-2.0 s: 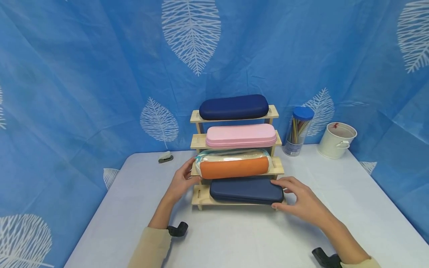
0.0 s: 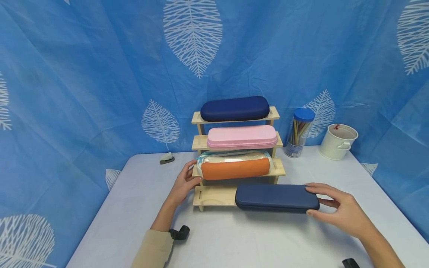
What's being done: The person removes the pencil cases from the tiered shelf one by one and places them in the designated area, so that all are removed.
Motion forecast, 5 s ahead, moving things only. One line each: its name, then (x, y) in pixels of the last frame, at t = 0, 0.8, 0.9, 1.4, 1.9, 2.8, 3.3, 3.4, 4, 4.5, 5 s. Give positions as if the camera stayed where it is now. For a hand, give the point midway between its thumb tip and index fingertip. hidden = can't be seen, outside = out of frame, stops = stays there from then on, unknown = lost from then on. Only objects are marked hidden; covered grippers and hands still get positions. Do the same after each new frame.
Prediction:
slate blue hard pencil case: (278, 198) (301, 200) (305, 200) (319, 197) (325, 188) (322, 176) stops
right hand: (308, 200) (336, 200) (338, 201) (354, 200) (360, 194) (353, 185) stops

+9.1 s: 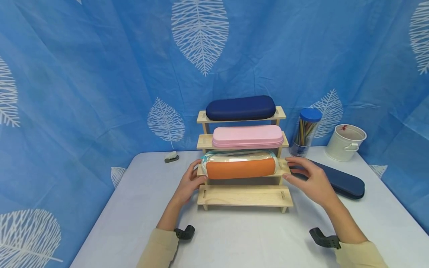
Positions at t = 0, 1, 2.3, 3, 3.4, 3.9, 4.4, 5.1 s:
orange and clear pencil pouch: (241, 165) (241, 165) (253, 171) (270, 172) (280, 174) (292, 176) (306, 177) (323, 184)
right hand: (287, 167) (271, 170) (285, 180) (303, 183) (314, 186) (326, 190) (343, 194) (360, 204)

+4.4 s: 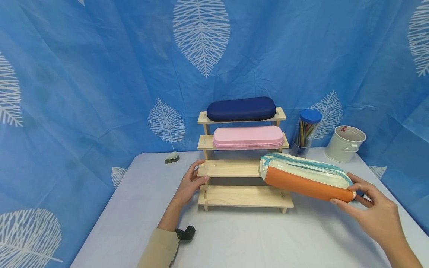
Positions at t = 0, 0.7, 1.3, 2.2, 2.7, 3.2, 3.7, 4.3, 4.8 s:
orange and clear pencil pouch: (306, 178) (323, 185) (336, 193) (342, 205) (338, 206) (332, 205) stops
right hand: (343, 194) (360, 205) (376, 216) (384, 228) (373, 231) (366, 228) (359, 229) (359, 224) (361, 220)

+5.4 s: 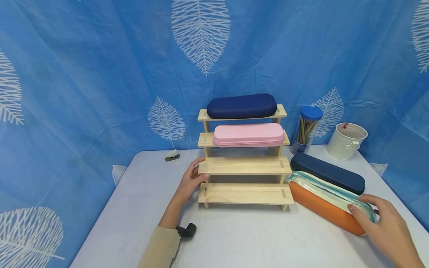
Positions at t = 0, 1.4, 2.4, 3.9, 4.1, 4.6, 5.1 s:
right hand: (359, 202) (326, 187) (305, 180) (284, 161) stops

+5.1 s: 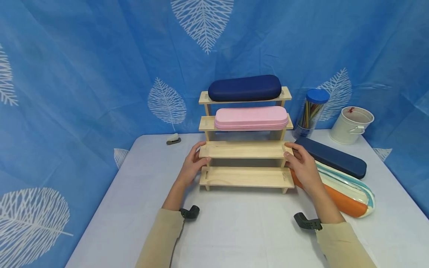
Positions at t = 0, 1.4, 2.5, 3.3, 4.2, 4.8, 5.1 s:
pink hard pencil case: (251, 118) (251, 118) (251, 119) (243, 120) (233, 121) (223, 125) (215, 126)
left hand: (208, 149) (213, 120) (225, 121) (217, 122) (205, 125) (195, 129) (186, 132)

